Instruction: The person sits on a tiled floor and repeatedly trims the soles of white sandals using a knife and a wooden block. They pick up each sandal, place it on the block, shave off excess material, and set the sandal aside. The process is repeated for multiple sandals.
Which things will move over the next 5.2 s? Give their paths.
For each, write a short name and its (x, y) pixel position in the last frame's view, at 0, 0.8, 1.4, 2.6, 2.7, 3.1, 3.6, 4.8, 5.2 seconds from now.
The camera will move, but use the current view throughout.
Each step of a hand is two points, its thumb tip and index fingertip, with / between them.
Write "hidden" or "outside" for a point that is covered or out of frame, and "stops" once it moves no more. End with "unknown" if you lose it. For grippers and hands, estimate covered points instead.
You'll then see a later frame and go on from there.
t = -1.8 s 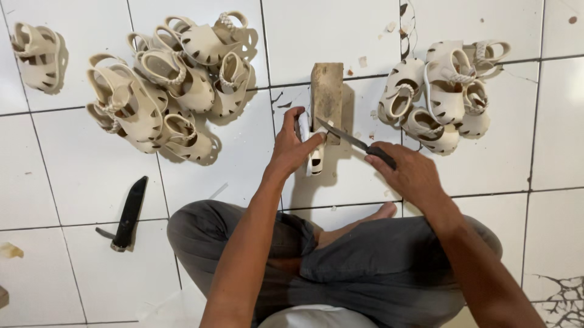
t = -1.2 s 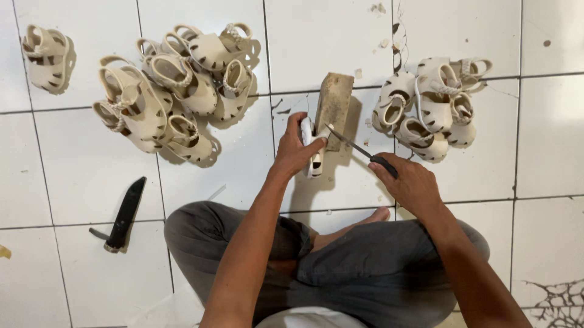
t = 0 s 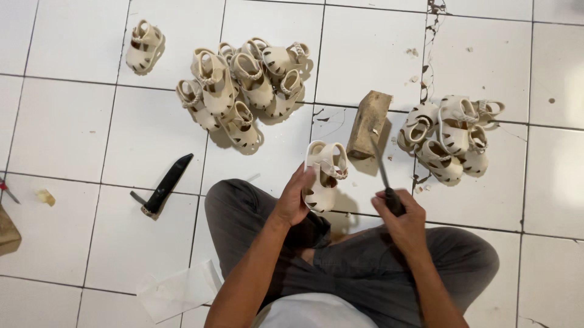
knife with black handle: (384, 178) (386, 143) (385, 136) (432, 146) (419, 135) (457, 134) (448, 149) (422, 135) (413, 138)
white sandal: (324, 177) (335, 190) (332, 181) (260, 115) (268, 117) (271, 123) stops
white sandal: (440, 161) (440, 161) (440, 161) (428, 148) (428, 153) (382, 180) (346, 185) (369, 168) (367, 170)
left hand: (307, 167)/(323, 160) (316, 167)/(347, 170) (313, 163)/(344, 166) (286, 141)/(286, 125) (291, 145)/(290, 131) (368, 179)/(367, 164) (337, 173)/(366, 181) (373, 184)/(365, 183) (372, 184)/(370, 177)
right hand: (375, 198)/(380, 193) (358, 176)/(367, 177) (358, 167)/(367, 162) (426, 149)/(441, 141) (427, 148)/(435, 138) (417, 164)/(428, 169) (408, 181)/(418, 186) (387, 174)/(403, 178) (382, 177)/(397, 181)

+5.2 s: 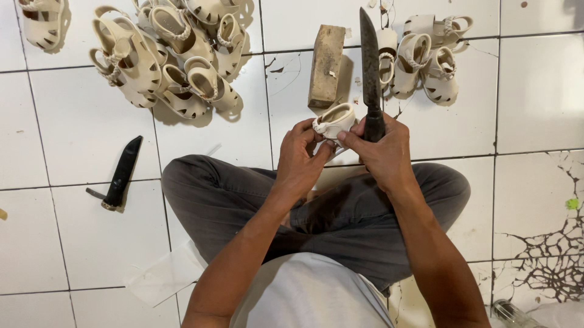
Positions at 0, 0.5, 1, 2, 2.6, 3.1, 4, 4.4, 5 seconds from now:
knife with black handle: (371, 82) (365, 117) (353, 94) (345, 101) (341, 110) (345, 109) stops
white sandal: (334, 126) (328, 129) (327, 133) (331, 111) stops
left hand: (332, 143)/(330, 135) (324, 142)/(318, 144) (318, 116)/(316, 117) (323, 95)/(311, 89) (321, 99)/(311, 92) stops
right hand: (341, 134)/(358, 136) (346, 135)/(359, 116) (334, 134)/(352, 129) (357, 115)/(362, 118) (352, 120)/(359, 122) (360, 123)/(368, 117) (359, 123)/(368, 115) (359, 124)/(368, 114) (357, 121)/(367, 109)

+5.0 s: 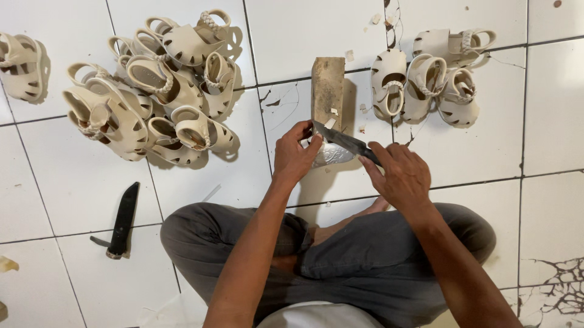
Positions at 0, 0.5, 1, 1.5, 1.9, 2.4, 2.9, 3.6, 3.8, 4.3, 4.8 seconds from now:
knife with black handle: (349, 143) (349, 144) (352, 143) (347, 138) (347, 136) (342, 138) (344, 134) (358, 137) (387, 147) (378, 169) (375, 182)
white sandal: (331, 152) (330, 153) (332, 152) (331, 152) (332, 152) (330, 151) (332, 151) (335, 147) (326, 151) (322, 203) (325, 215)
left hand: (320, 136)/(315, 125) (320, 136)/(314, 125) (320, 135)/(315, 123) (320, 135)/(314, 125) (321, 136)/(314, 123) (319, 136)/(314, 128) (320, 135)/(313, 124) (320, 134)/(310, 136) (316, 150)/(312, 149) (326, 230)/(301, 185) (335, 244)/(324, 205)
right hand: (363, 160)/(373, 147) (363, 162)/(371, 147) (364, 158)/(373, 144) (359, 155)/(368, 140) (360, 152)/(368, 138) (356, 154)/(364, 139) (357, 151)/(366, 137) (374, 150)/(377, 150) (389, 159)/(389, 163) (352, 202)/(359, 200) (353, 214)/(351, 207)

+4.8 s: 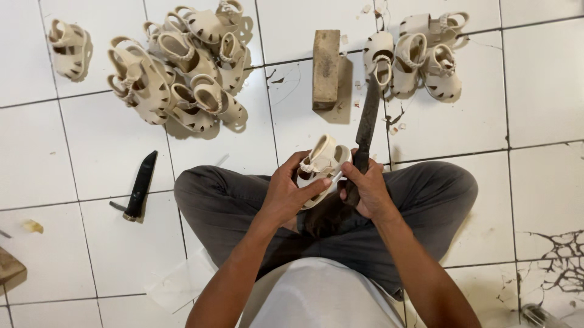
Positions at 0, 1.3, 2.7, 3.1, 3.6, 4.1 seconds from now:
knife with black handle: (365, 135) (412, 92) (404, 72) (377, 75) (399, 87) (372, 92)
wooden block: (326, 69) (326, 69) (318, 90) stops
white sandal: (321, 169) (169, 73) stops
white sandal: (379, 59) (379, 59) (360, 118) (328, 134) (327, 157) (322, 159)
left hand: (329, 182)/(319, 156) (195, 239)/(182, 197) (322, 103)/(293, 69) (305, 123)/(314, 110) (314, 135)/(332, 129) (300, 119)/(311, 122)
right hand: (345, 162)/(345, 162) (395, 102)/(403, 101) (373, 97)/(385, 97) (355, 95)/(353, 106) (361, 135)/(378, 131) (345, 145)/(359, 138)

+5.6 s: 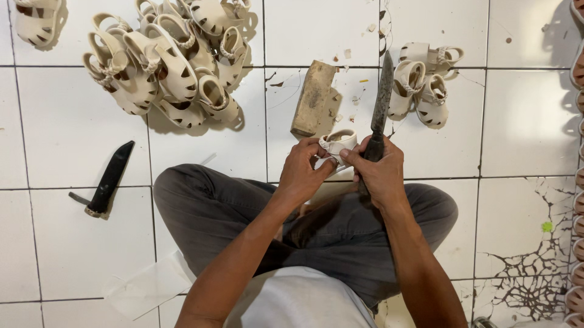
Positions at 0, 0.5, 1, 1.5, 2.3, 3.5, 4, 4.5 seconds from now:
knife with black handle: (379, 120) (345, 148) (340, 118) (334, 132) (328, 136) (336, 138) (337, 138) (333, 133)
white sandal: (334, 151) (330, 158) (322, 145) (319, 144) stops
left hand: (332, 163)/(324, 163) (327, 164)/(321, 166) (311, 124)/(308, 124) (312, 124)/(298, 112) (312, 128)/(299, 114) (308, 132)/(296, 114) (308, 132)/(299, 114) (308, 130)/(301, 111)
right hand: (344, 151)/(359, 153) (335, 172)/(347, 153) (325, 135)/(336, 143) (338, 142)/(348, 143) (337, 142)/(343, 146) (346, 147)/(359, 146) (344, 146)/(357, 143) (342, 144)/(356, 141)

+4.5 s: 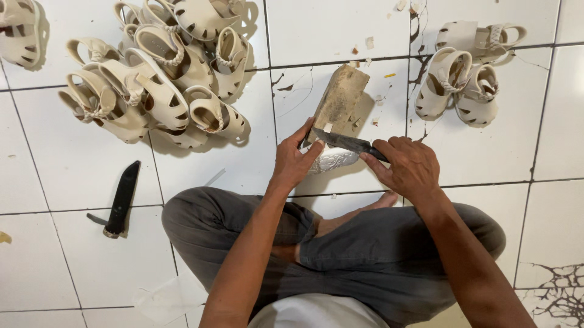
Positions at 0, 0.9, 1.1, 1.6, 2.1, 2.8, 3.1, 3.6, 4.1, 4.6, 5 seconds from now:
knife with black handle: (352, 144) (360, 148) (358, 150) (351, 145) (348, 143) (355, 144) (354, 142) (368, 144) (384, 145) (381, 172) (379, 157)
white sandal: (333, 159) (334, 159) (334, 160) (332, 160) (333, 160) (335, 159) (335, 159) (336, 159) (338, 179) (336, 202) (332, 181)
left hand: (322, 142)/(314, 117) (322, 143)/(313, 120) (323, 143)/(314, 119) (323, 143)/(314, 121) (323, 144)/(314, 122) (324, 143)/(316, 118) (324, 143)/(315, 119) (325, 142)/(317, 119) (327, 170)/(321, 157) (339, 220)/(331, 182) (333, 218)/(323, 180)
right hand: (364, 157)/(380, 152) (370, 161)/(383, 158) (369, 162)/(384, 158) (362, 157)/(375, 153) (359, 155)/(372, 150) (362, 155)/(375, 148) (361, 152)/(373, 147) (380, 155)/(389, 151) (379, 167)/(378, 173) (363, 196)/(358, 174) (363, 177)/(357, 161)

